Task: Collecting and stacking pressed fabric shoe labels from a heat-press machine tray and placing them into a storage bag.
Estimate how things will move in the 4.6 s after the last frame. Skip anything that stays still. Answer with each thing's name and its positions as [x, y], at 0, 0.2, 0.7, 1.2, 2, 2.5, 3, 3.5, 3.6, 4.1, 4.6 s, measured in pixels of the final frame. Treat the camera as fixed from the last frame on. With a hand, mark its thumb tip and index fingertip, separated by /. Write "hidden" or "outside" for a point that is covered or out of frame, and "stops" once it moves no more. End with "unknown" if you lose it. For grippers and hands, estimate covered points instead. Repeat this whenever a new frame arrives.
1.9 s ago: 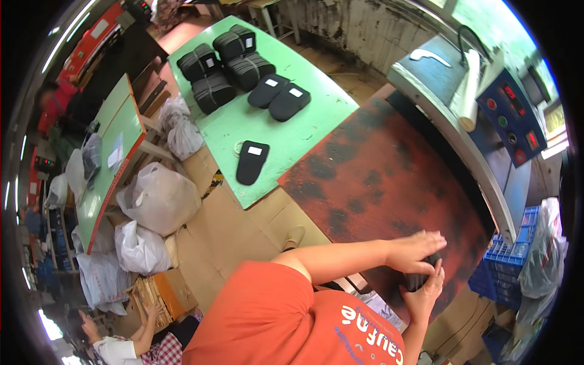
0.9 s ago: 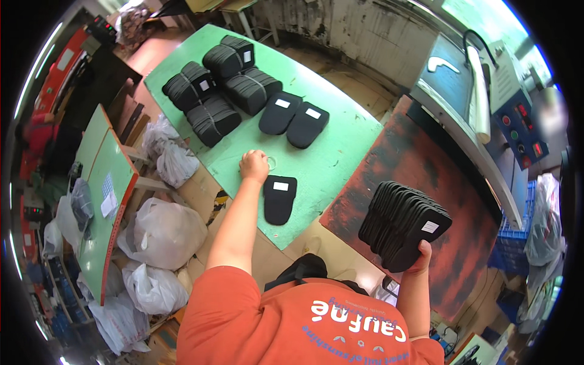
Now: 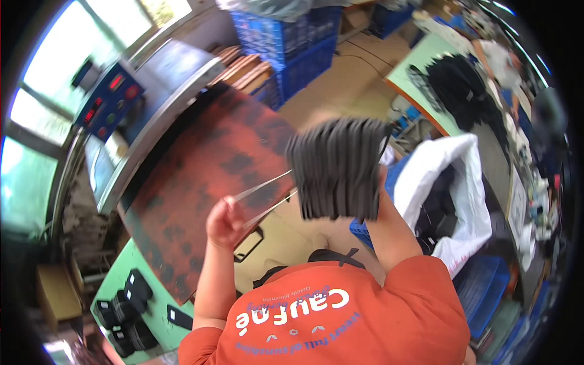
thick stack of black fabric pieces: [338, 170] [354, 188] [450, 194] hidden hidden hidden hidden hidden hidden hidden hidden
white rubber band: [265, 196] [364, 200] hidden hidden hidden hidden hidden hidden hidden hidden hidden
small stack of black fabric pieces: [134, 300] [134, 300] [134, 300] [134, 300] [143, 317] hidden hidden hidden hidden hidden hidden
small stack of black fabric pieces: [140, 285] [140, 285] [140, 285] [140, 285] [138, 295] [173, 312] [165, 313] stops
bundle of black fabric pieces: [143, 337] [143, 337] [143, 337] [143, 337] [143, 337] [143, 337] [141, 336] [141, 309] [145, 302] [168, 215] [171, 248]
white rubber band: hidden hidden hidden hidden [140, 341] [140, 341] [137, 331] [133, 314] [136, 308] [178, 288] [131, 321]
left hand: [222, 201]/[231, 208] [333, 245]/[353, 229] [364, 225]/[369, 218] [177, 297]/[172, 294] [152, 322]/[153, 318] [187, 321]/[184, 317] [151, 342]/[137, 341] [145, 331]/[143, 330] [152, 330]/[143, 324] [187, 288]/[186, 289] [146, 273]/[149, 268]
right hand: [373, 174]/[341, 153] [358, 205]/[353, 165] [462, 191]/[476, 200] [217, 225]/[210, 220] [137, 292]/[137, 284] [172, 310]/[169, 301] [151, 309]/[141, 296] [130, 298]/[145, 311] [139, 293]/[147, 299] [160, 196]/[156, 201] [158, 233]/[168, 225]

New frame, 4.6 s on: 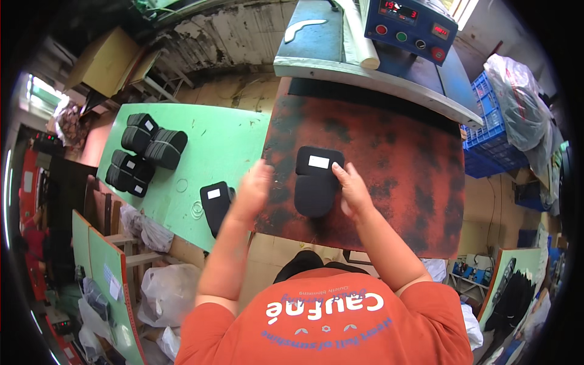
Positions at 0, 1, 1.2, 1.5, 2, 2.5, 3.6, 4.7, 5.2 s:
bundle of black fabric pieces: [318, 181] [458, 206] [459, 205] [458, 198] [462, 208] [461, 204] [460, 209] [459, 234] [457, 243]
black fabric piece with white label: hidden [451, 163] [439, 137] [450, 130] stops
left hand: [268, 170]/[267, 164] [443, 154]/[441, 159] [431, 123]/[425, 122] [456, 175]/[453, 169] [440, 131]/[436, 126] [452, 181]/[450, 179] [456, 190]/[454, 184] [449, 202]/[450, 194] [451, 227]/[453, 216]
right hand: [335, 162]/[336, 161] [472, 215]/[462, 199] [472, 211]/[462, 197] [471, 199]/[464, 190] [474, 210]/[463, 198] [474, 205]/[463, 195] [469, 210]/[463, 201] [471, 231]/[464, 222] [468, 240]/[462, 231]

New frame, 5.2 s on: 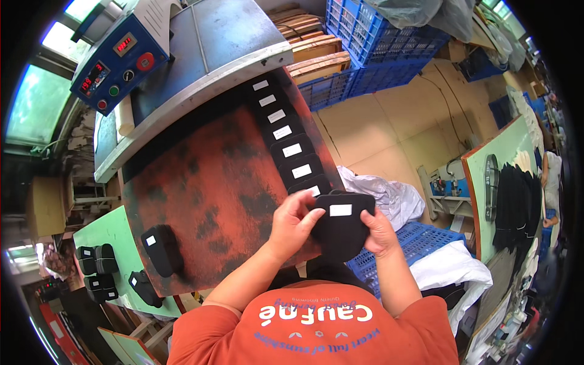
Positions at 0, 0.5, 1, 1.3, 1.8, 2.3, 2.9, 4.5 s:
bundle of black fabric pieces: [343, 225] [337, 215] [274, 170] [282, 154] [291, 155] [287, 170] hidden hidden
short stack of black fabric pieces: [162, 250] [162, 250] [162, 250] [162, 250] [162, 250] [162, 250] [162, 250] [315, 255]
left hand: [316, 214]/[313, 198] [307, 222]/[301, 209] [214, 121]/[205, 127] [219, 128]/[216, 126] [218, 139]/[212, 135] [229, 161]/[220, 154] [179, 213]/[165, 206] [249, 218]/[246, 208]
right hand: [363, 211]/[356, 197] [360, 200]/[349, 186] [294, 151]/[286, 141] [315, 128]/[287, 125] [308, 130]/[293, 127] [297, 147]/[289, 145] [249, 210]/[250, 186] [341, 251]/[330, 225]

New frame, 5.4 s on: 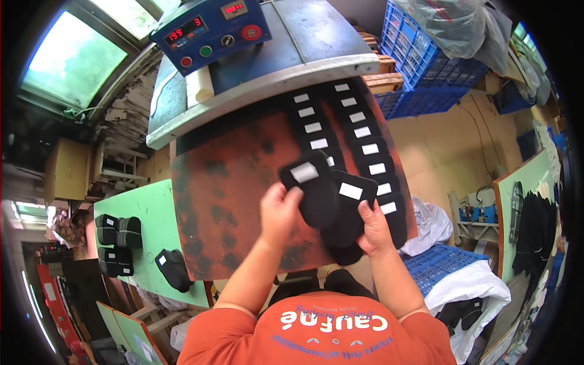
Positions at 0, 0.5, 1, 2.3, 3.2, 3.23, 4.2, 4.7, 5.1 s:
short stack of black fabric pieces: [350, 208] [284, 165] [285, 168] [310, 179] [323, 203] [325, 203] [317, 244] hidden hidden
black fabric piece with white label: [312, 188] [253, 120] stops
left hand: [299, 190]/[299, 191] [268, 155]/[264, 150] [263, 157]/[260, 158] [266, 170]/[263, 162] [267, 202]/[263, 193] [266, 202]/[261, 193] [276, 235]/[268, 225] [229, 248]/[217, 241] [178, 270]/[169, 268]
right hand: [362, 202]/[356, 187] [302, 155]/[299, 146] [298, 162]/[294, 154] [321, 166]/[309, 161] [346, 183]/[317, 182] [345, 185]/[318, 184] [324, 230]/[316, 224] [303, 255]/[310, 229] [194, 267]/[190, 257]

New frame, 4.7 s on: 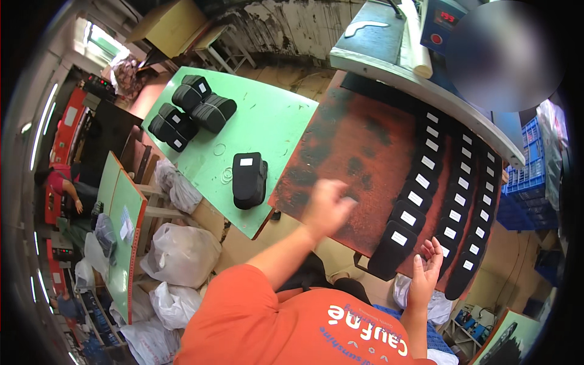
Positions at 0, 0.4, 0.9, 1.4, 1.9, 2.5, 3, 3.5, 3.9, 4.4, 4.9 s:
small stack of black fabric pieces: [248, 180] [251, 182] [301, 145] [403, 181] [409, 178] [409, 187] [409, 191] [410, 202] [390, 204] [400, 229] [386, 235]
black fabric piece with white label: hidden hidden hidden [391, 118] [396, 102] stops
left hand: [351, 204]/[343, 189] [247, 182]/[234, 173] [288, 145]/[280, 122] [382, 107]/[379, 108] [392, 116]/[390, 117] [382, 121]/[380, 119] [381, 137]/[382, 131] [376, 151]/[376, 147] [381, 178]/[381, 169] [370, 166]/[368, 160] [364, 194]/[366, 181]
right hand: [415, 257]/[431, 239] [301, 196]/[302, 183] [313, 146]/[305, 140] [415, 188]/[412, 175] [418, 177]/[416, 167] [425, 192]/[418, 180] [429, 192]/[419, 181] [428, 202]/[423, 190] [406, 201]/[405, 191] [424, 227]/[422, 216] [418, 228]/[410, 217]

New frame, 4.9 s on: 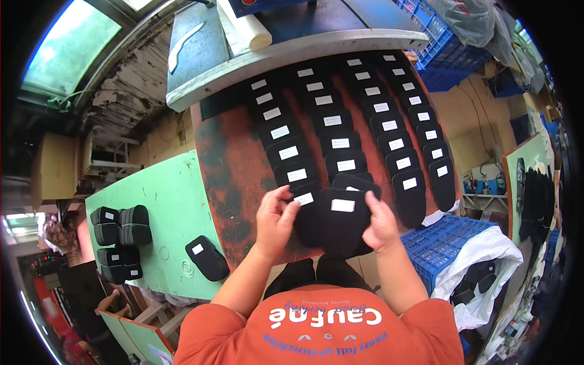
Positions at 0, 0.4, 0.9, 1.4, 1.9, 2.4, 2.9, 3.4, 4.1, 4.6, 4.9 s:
small stack of black fabric pieces: [345, 220] [356, 205] hidden hidden hidden hidden hidden hidden hidden hidden hidden
thin stack of black fabric pieces: [207, 258] [207, 258] [207, 258] [207, 258] [218, 234] [283, 176] [274, 181] [286, 187] [308, 186] [315, 194] [309, 207]
black fabric piece with white label: [260, 89] [260, 89] [229, 120] hidden hidden hidden hidden hidden hidden hidden hidden
black fabric piece with white label: hidden hidden hidden hidden hidden [210, 145] [209, 128] stops
left hand: [296, 204]/[288, 191] [289, 222]/[284, 213] [215, 119]/[213, 122] [198, 256]/[175, 255] [197, 249]/[194, 233] [211, 151]/[216, 150] [237, 163]/[234, 164] [239, 163]/[237, 161] [231, 179]/[229, 177] [237, 203]/[232, 196] [250, 218]/[244, 208]
right hand: [370, 191]/[354, 186] [372, 187]/[359, 183] [299, 193]/[291, 187] [249, 240]/[243, 234] [199, 246]/[200, 230] [288, 178]/[271, 161] [276, 169]/[269, 161] [290, 176]/[282, 167] [317, 170]/[294, 169] [326, 174]/[301, 176] [306, 191]/[288, 193]

